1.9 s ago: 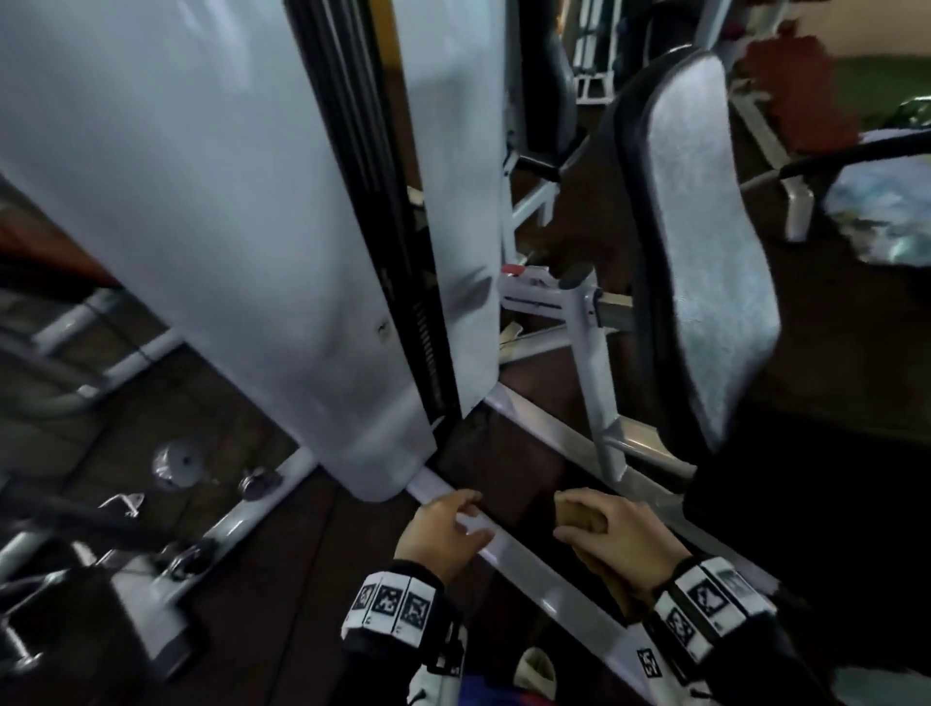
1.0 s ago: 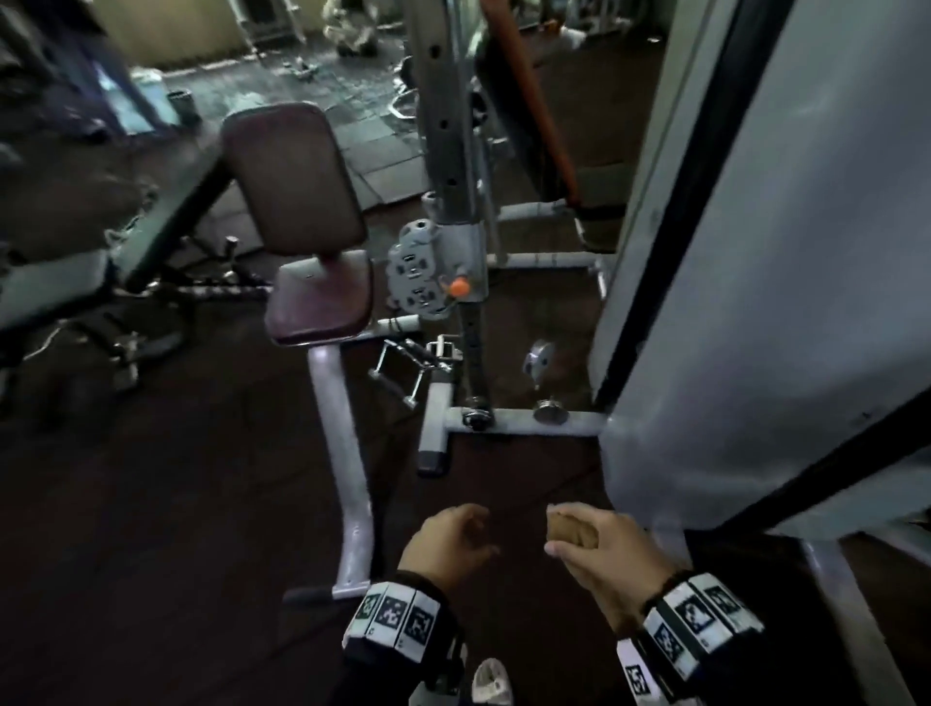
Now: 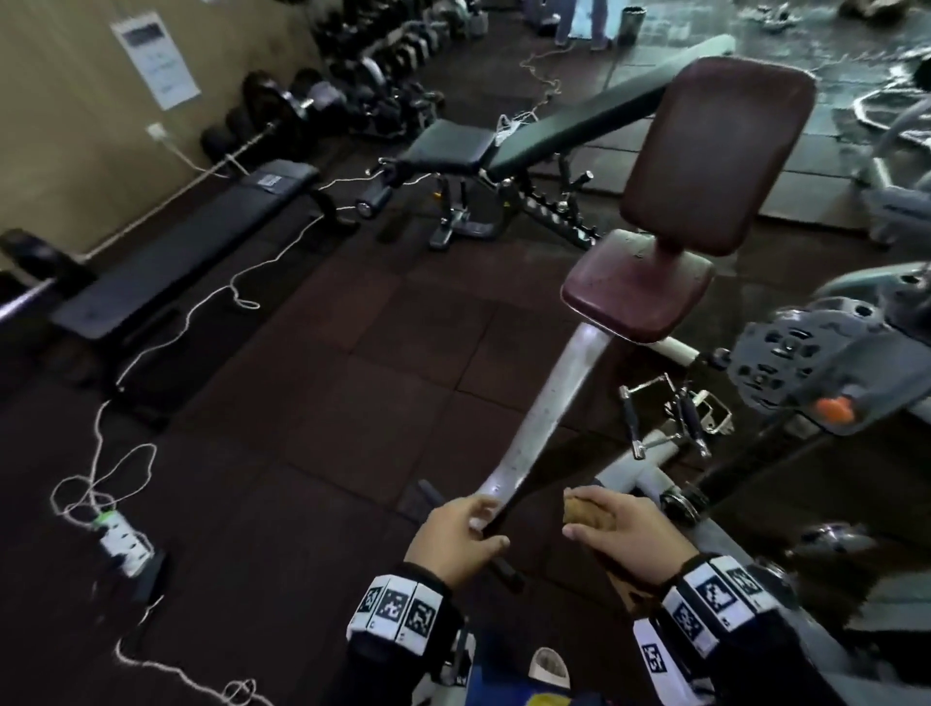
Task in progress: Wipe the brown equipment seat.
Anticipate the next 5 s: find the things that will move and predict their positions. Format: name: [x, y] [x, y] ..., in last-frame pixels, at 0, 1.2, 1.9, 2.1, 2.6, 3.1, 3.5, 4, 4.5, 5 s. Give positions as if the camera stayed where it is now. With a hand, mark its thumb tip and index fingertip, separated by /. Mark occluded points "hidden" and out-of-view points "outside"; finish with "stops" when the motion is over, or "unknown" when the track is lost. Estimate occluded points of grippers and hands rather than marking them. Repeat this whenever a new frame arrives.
mustard-brown cleaning cloth: [588, 515] [344, 286] [444, 195] [479, 193] [518, 197] [596, 248] [674, 292] [668, 301] [628, 291] [671, 297]
left hand: [510, 539]/[501, 501] [297, 296]/[302, 286] [410, 195]/[418, 190] [448, 182]/[459, 178] [499, 180]/[515, 182] [573, 216]/[586, 220] [613, 257]/[629, 255] [615, 270]/[630, 258] stops
right hand: [562, 536]/[562, 502] [326, 290]/[332, 280] [431, 199]/[439, 188] [465, 194]/[477, 190] [508, 190]/[526, 194] [580, 245]/[604, 244] [659, 294]/[689, 291] [652, 294]/[669, 304] [607, 285]/[622, 284] [650, 291]/[668, 294]

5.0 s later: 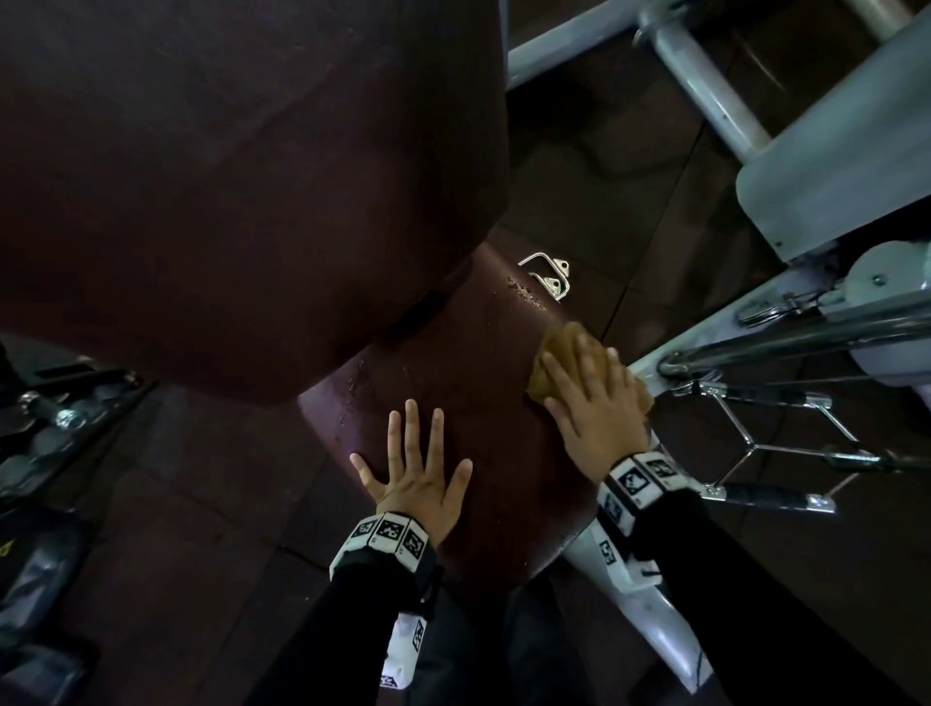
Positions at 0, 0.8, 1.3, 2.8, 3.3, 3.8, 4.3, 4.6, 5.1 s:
mustard-brown cleaning cloth: [573, 364] [561, 395] [590, 406] [483, 306] [504, 284] [495, 369] [541, 432] [479, 432] [551, 505]
left hand: [469, 459]/[436, 410] [466, 458]/[435, 409] [465, 460]/[432, 403] [463, 450]/[409, 379] [463, 449]/[409, 381] [460, 450]/[410, 381] [439, 460]/[409, 391] [413, 461]/[402, 399] [414, 459]/[402, 400]
right hand: [548, 401]/[548, 359] [528, 431]/[524, 391] [575, 441]/[581, 395] [447, 345]/[435, 304] [504, 317]/[496, 275] [472, 407]/[458, 365] [517, 475]/[501, 431] [460, 481]/[439, 441] [551, 551]/[517, 511]

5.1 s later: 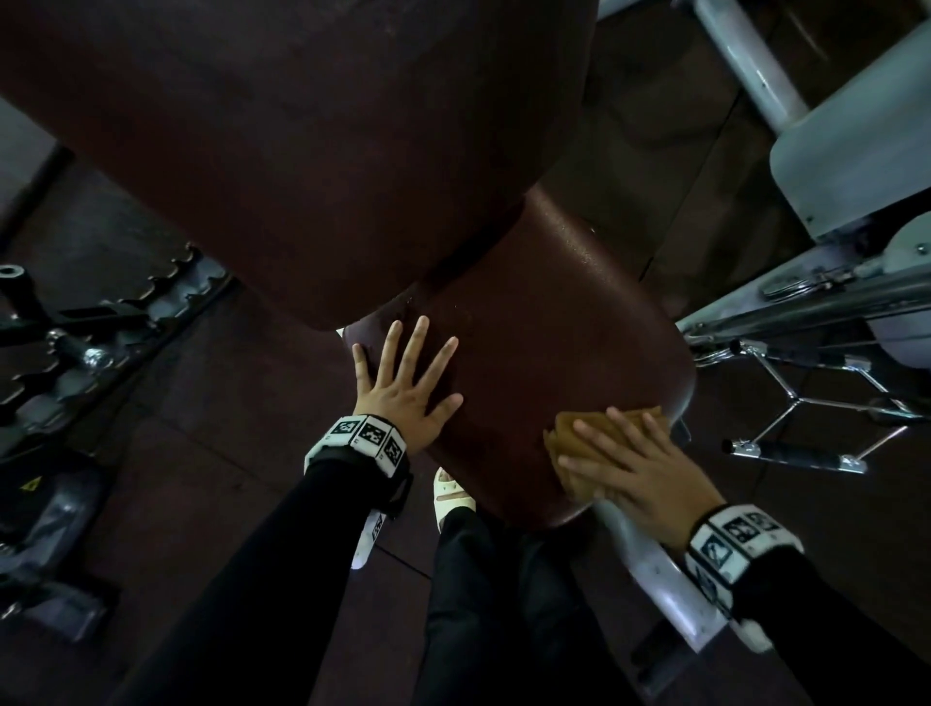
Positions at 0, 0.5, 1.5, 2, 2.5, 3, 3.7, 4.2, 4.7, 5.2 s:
mustard-brown cleaning cloth: [596, 447] [513, 461] [536, 452] [484, 326] [452, 385] [460, 311] [410, 310] [542, 357] [541, 359] [579, 255]
left hand: [460, 397]/[451, 337] [459, 396]/[453, 336] [528, 460]/[505, 393] [510, 347]/[500, 301] [484, 404]/[446, 363] [486, 328]/[472, 284] [418, 311]/[377, 314] [577, 370]/[559, 326] [467, 351]/[453, 308] [477, 352]/[453, 309]
right hand: [595, 490]/[561, 451] [514, 516]/[475, 490] [587, 405]/[599, 355] [597, 396]/[618, 345] [597, 397]/[618, 346] [596, 397]/[619, 345] [595, 396]/[619, 345] [599, 401]/[619, 346] [522, 401]/[504, 357] [562, 284]/[594, 242]

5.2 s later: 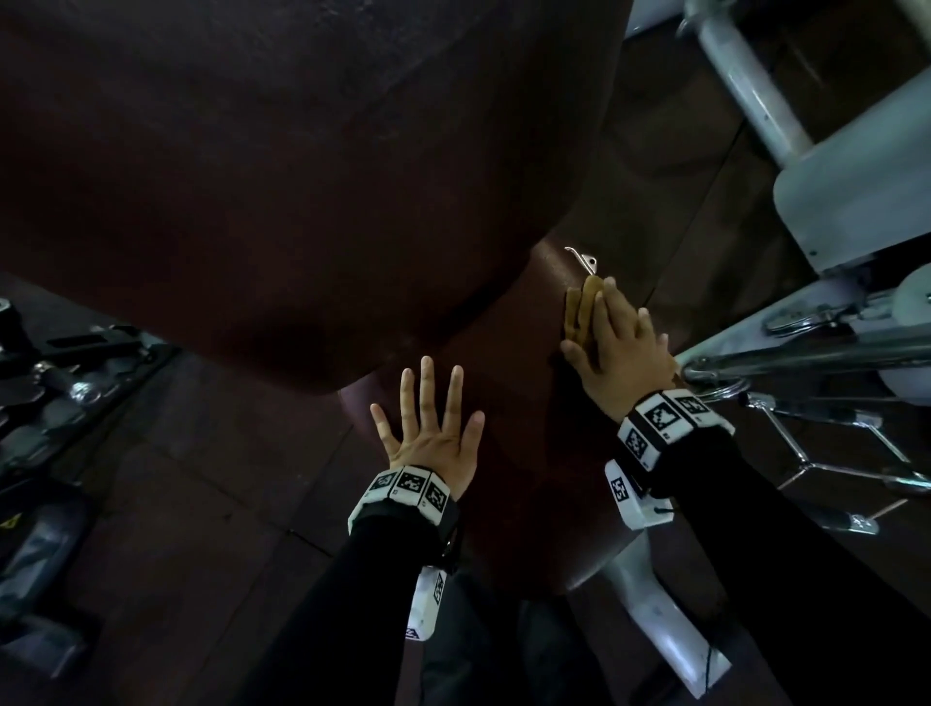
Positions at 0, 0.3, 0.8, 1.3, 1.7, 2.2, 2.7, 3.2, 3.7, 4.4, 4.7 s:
mustard-brown cleaning cloth: [585, 310] [578, 265] [596, 278] [580, 268] [651, 346] [687, 408] [626, 534] [618, 545] [643, 549] [569, 513] [573, 495]
left hand: [478, 412]/[454, 366] [479, 411]/[455, 366] [479, 410]/[453, 366] [480, 409]/[454, 365] [478, 408]/[451, 366] [481, 410]/[455, 365] [485, 411]/[461, 365] [487, 413]/[462, 366] [487, 414]/[461, 365] [496, 440]/[459, 393] [614, 518]/[547, 482]
right hand: [567, 341]/[601, 296] [577, 280]/[577, 269] [601, 294]/[588, 276] [580, 284]/[574, 265] [650, 347]/[640, 338] [670, 395]/[673, 378] [627, 500]/[655, 490] [623, 509]/[644, 503] [623, 553]/[667, 517] [634, 501]/[627, 454] [621, 456]/[628, 394]

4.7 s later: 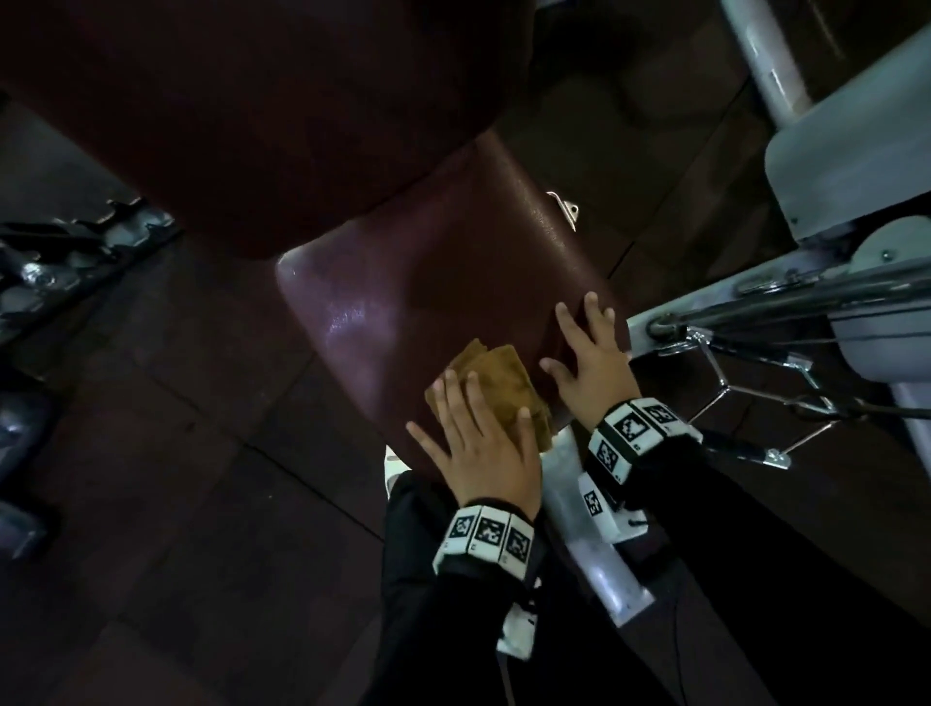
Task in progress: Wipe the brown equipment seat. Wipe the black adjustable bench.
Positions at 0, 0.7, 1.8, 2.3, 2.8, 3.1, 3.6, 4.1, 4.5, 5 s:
mustard-brown cleaning cloth: [495, 390] [424, 440] [331, 314] [350, 349] [387, 421] [424, 448] [447, 508] [425, 507] [225, 567] outside
left hand: [528, 412]/[470, 375] [453, 448]/[389, 442] [356, 308]/[286, 296] [383, 351]/[318, 340] [402, 446]/[377, 393] [442, 480]/[433, 419] [465, 564]/[467, 475] [469, 561]/[444, 461] [269, 614]/[218, 522] outside
right hand: [546, 358]/[560, 301] [545, 360]/[557, 305] [545, 363]/[558, 309] [545, 360]/[558, 306] [543, 410]/[547, 357] [545, 496]/[537, 418] [640, 561]/[627, 463] [671, 561]/[638, 460] [491, 536]/[445, 468] outside

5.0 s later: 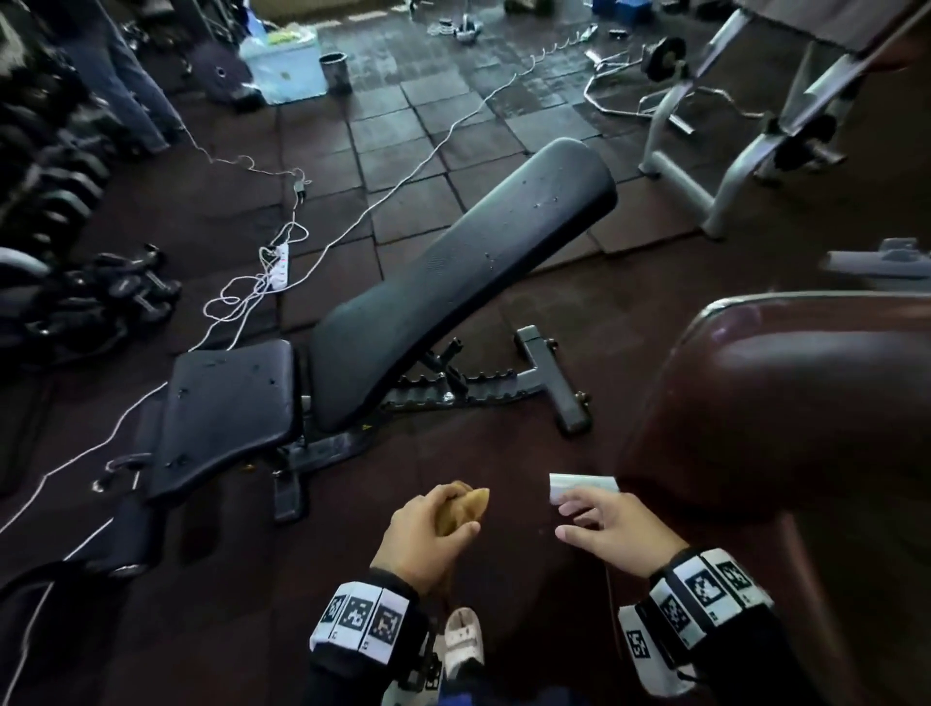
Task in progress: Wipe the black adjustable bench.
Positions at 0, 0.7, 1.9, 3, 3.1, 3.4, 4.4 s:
mustard-brown cleaning cloth: [463, 509] [431, 350] [565, 193] [549, 207] [540, 225] [589, 183] [578, 179]
left hand: [478, 527]/[471, 494] [439, 358]/[436, 340] [538, 200]/[560, 181] [500, 215]/[507, 188] stops
right hand: [555, 537]/[551, 508] [495, 363]/[493, 348] [560, 202]/[581, 197] [520, 219]/[535, 194] [515, 239]/[524, 213] [572, 198]/[588, 173] [550, 186]/[559, 169]

